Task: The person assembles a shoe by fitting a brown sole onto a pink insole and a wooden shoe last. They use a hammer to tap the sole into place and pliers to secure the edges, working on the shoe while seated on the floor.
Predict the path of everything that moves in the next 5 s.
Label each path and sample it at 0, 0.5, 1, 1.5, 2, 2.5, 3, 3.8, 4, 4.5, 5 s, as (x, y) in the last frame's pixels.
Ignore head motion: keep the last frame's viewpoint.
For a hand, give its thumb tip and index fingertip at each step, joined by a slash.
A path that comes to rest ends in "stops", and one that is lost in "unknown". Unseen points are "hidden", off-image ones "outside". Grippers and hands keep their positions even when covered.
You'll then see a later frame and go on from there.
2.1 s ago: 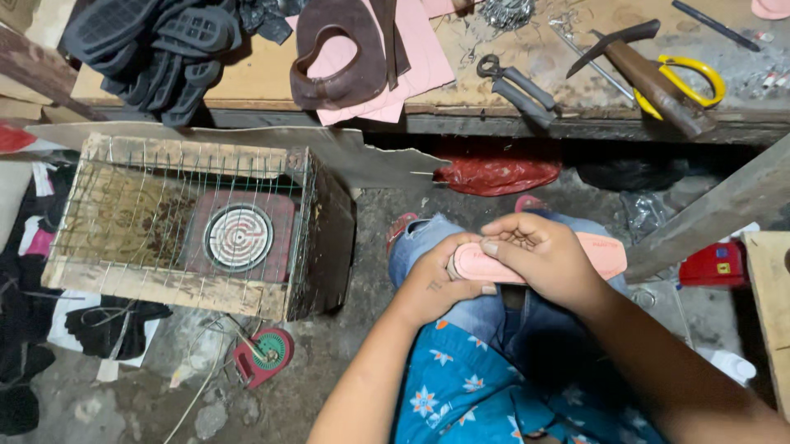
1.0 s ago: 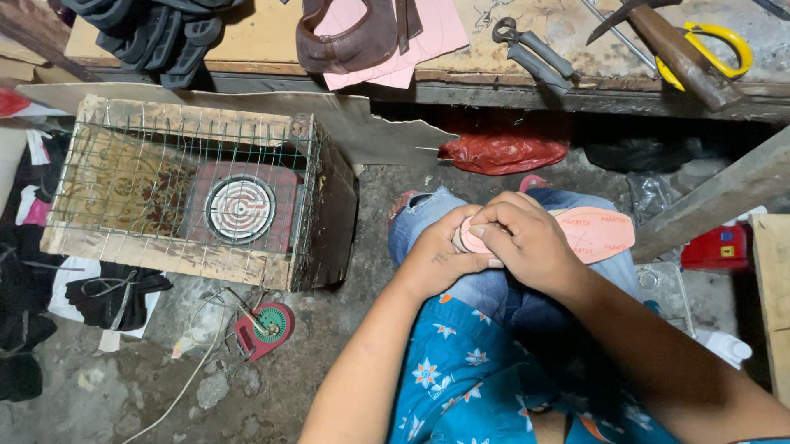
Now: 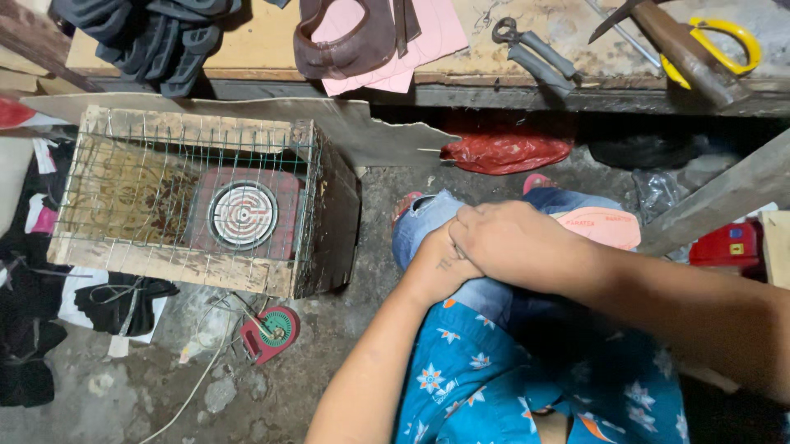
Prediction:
wooden shoe last: hidden hidden hidden hidden (538, 251) (539, 247) (538, 241) (536, 239) (537, 239) (540, 244) (540, 229)
pink insole: (580, 228) (580, 231) (577, 229) (566, 233) (540, 238) (540, 236) (539, 231) (538, 229) (539, 231) (540, 231) (543, 216)
wooden-handled hammer: (676, 46) (676, 46) (676, 46) (676, 46) (676, 46) (644, 83) (521, 246) (541, 254) (532, 241) (636, 102) (704, 48)
left hand: (492, 263)/(492, 227) (490, 267)/(491, 219) (489, 267)/(492, 225) (486, 268)/(489, 225) (485, 269)/(482, 224) (486, 268)/(484, 222) (485, 265)/(486, 216) (483, 263)/(481, 213) (484, 263)/(483, 213) (484, 262)/(472, 219) (550, 257)/(539, 200)
right hand: (473, 251)/(473, 241) (475, 244)/(474, 234) (471, 247)/(472, 236) (469, 249)/(469, 241) (600, 108)/(631, 75) (635, 148)/(650, 132) (534, 285)/(527, 258) (527, 286)/(525, 253) (528, 282)/(527, 259) (633, 159)/(658, 118) (693, 91)/(729, 59)

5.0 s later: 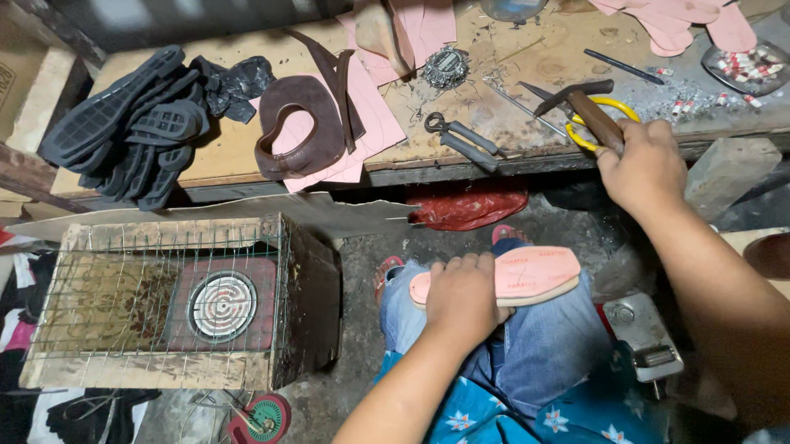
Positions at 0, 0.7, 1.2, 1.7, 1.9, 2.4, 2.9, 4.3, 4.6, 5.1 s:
wooden shoe last: (499, 289) (426, 324) (418, 326) (421, 335) (429, 337) (474, 339) (477, 296) (489, 295) stops
pink insole: (499, 276) hidden hidden hidden hidden hidden (482, 289) stops
left hand: (512, 314)/(493, 262) (387, 300)/(414, 267) (377, 276)/(399, 260) (406, 301)/(405, 269) (421, 305)/(409, 268) (478, 355)/(479, 294) (489, 311)/(487, 261) (532, 317)/(529, 282) (529, 315)/(527, 280) (544, 323)/(531, 290)
right hand: (602, 152)/(623, 125) (441, 288)/(428, 254) (427, 293)/(413, 251) (428, 299)/(415, 259) (442, 304)/(422, 262) (523, 305)/(501, 280) (552, 306)/(547, 283) (485, 103)/(474, 95) (481, 96)/(480, 90) (552, 283)/(550, 276)

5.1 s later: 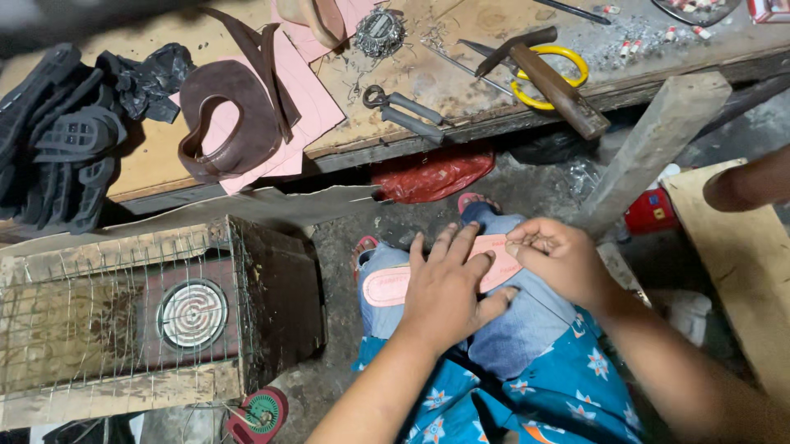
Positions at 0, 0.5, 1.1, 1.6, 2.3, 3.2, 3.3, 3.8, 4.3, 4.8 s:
wooden-handled hammer: (548, 81) (548, 81) (548, 81) (546, 79) (582, 273) (577, 278) (578, 278) (572, 280) (568, 281) (600, 294)
left hand: (503, 292)/(488, 261) (498, 268)/(494, 256) (501, 261)/(502, 249) (504, 261)/(502, 260) (505, 259)/(499, 259) (504, 261)/(499, 259) (506, 264)/(500, 258) (514, 293)/(495, 252) (508, 287)/(492, 245) (507, 286)/(490, 240)
right hand: (513, 248)/(510, 241) (515, 255)/(509, 247) (523, 267)/(508, 254) (551, 144)/(572, 113) (581, 299)/(580, 281) (572, 311)/(577, 300) stops

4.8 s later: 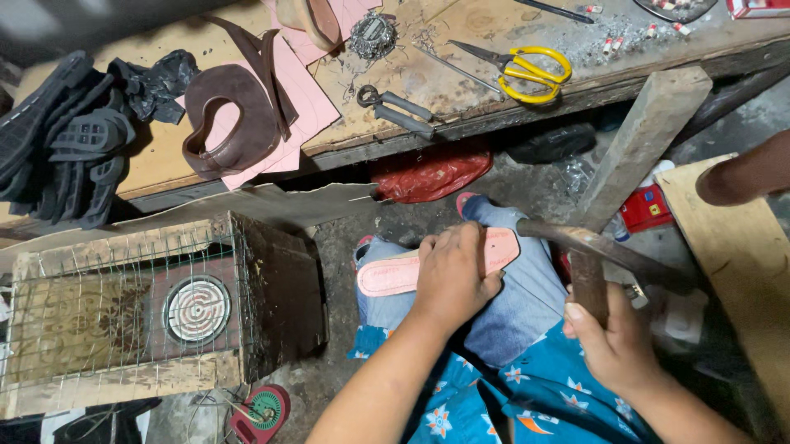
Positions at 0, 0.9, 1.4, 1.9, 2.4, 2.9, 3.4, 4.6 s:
wooden shoe last: (438, 268) (360, 270) (333, 279) (383, 284) (437, 256) (441, 265) (447, 261) (456, 250)
wooden-handled hammer: (588, 284) (522, 70) (525, 68) (516, 77) stops
brown leather shoe upper: (231, 121) (231, 121) (231, 121) (231, 121) (231, 121) (231, 121) (224, 109) (202, 385)
left hand: (497, 277)/(479, 231) (337, 261)/(348, 205) (315, 252)/(317, 219) (399, 277)/(363, 213) (393, 298)/(382, 274) (284, 209)/(298, 212) (223, 149)/(235, 149) (209, 412)/(218, 398)
right hand: (561, 302)/(565, 293) (535, 103)/(552, 75) (533, 102)/(553, 77) (401, 253)/(388, 220) (491, 224)/(495, 222) (503, 233)/(516, 215) (507, 226)/(517, 212) (519, 213)/(522, 215)

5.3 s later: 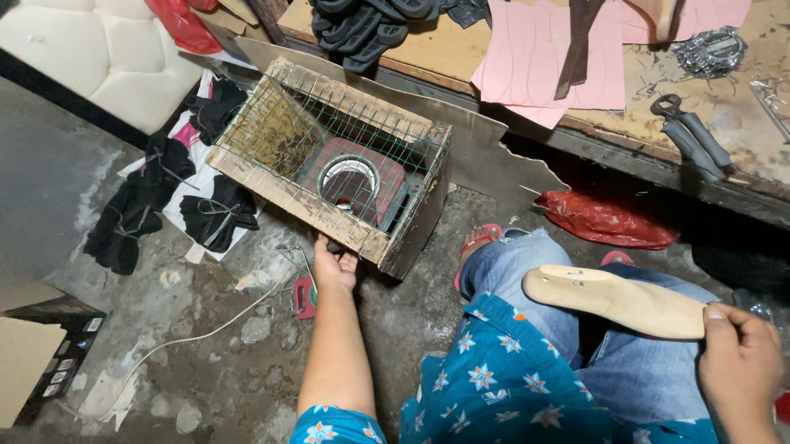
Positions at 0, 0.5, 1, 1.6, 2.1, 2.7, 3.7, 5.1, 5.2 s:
wooden shoe last: (617, 301) (617, 301) (617, 303) (616, 304) (615, 303) (604, 296) (600, 298) (620, 300) (620, 300)
brown leather shoe upper: (348, 203) (347, 198) (345, 193) (345, 193) (269, 254) (631, 290) (622, 302) (644, 306) (643, 307)
left hand: (322, 234)/(334, 232) (325, 232)/(335, 230) (320, 224)/(337, 213) (321, 225)/(336, 215) (273, 285)/(284, 274) (521, 285)/(521, 223) (530, 268)/(508, 259) (543, 265)/(548, 266) (542, 265)/(549, 267)
right hand: (717, 325)/(716, 326) (718, 326)/(717, 328) (718, 325)/(718, 328) (717, 325)/(716, 327) (709, 316)/(711, 315) (729, 291)/(700, 267) (706, 314)/(706, 320) (724, 336)/(724, 339) (724, 338)/(722, 341)

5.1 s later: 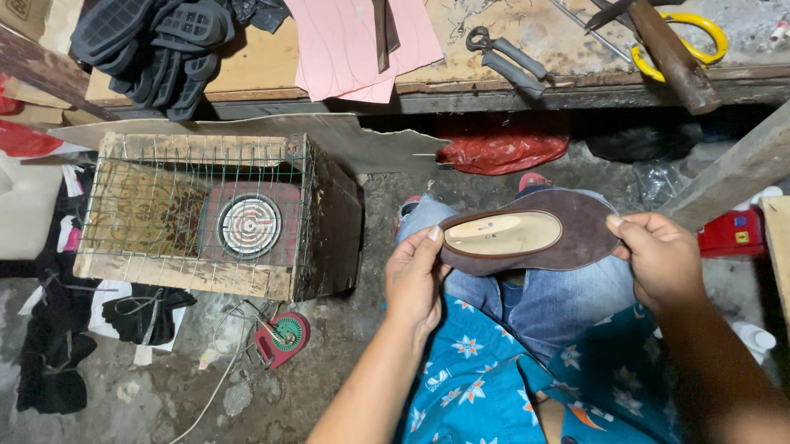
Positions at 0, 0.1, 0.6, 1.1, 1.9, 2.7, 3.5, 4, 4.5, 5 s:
wooden shoe last: (516, 232) (516, 232) (543, 275) (500, 294) (409, 165) (427, 163) (439, 184) (428, 178) (427, 181) (422, 182)
brown leather shoe upper: (531, 232) (531, 232) (544, 256) (496, 275) (407, 166) (436, 184) (444, 204) (440, 196) (438, 195) (435, 201)
left hand: (433, 233)/(441, 230) (433, 233)/(442, 231) (484, 300)/(492, 259) (497, 205)/(493, 196) (318, 121)/(335, 118) (402, 113)/(411, 123) (417, 142)/(431, 152) (404, 138)/(416, 141) (395, 135)/(408, 142) (399, 139)/(414, 148)
right hand: (615, 222)/(617, 224) (617, 223)/(616, 226) (594, 163)/(594, 164) (486, 176)/(497, 176) (506, 197)/(487, 194) (473, 247)/(491, 225) (471, 251)/(486, 208) (482, 243)/(478, 241) (482, 246)/(484, 245) (487, 246)/(471, 236)

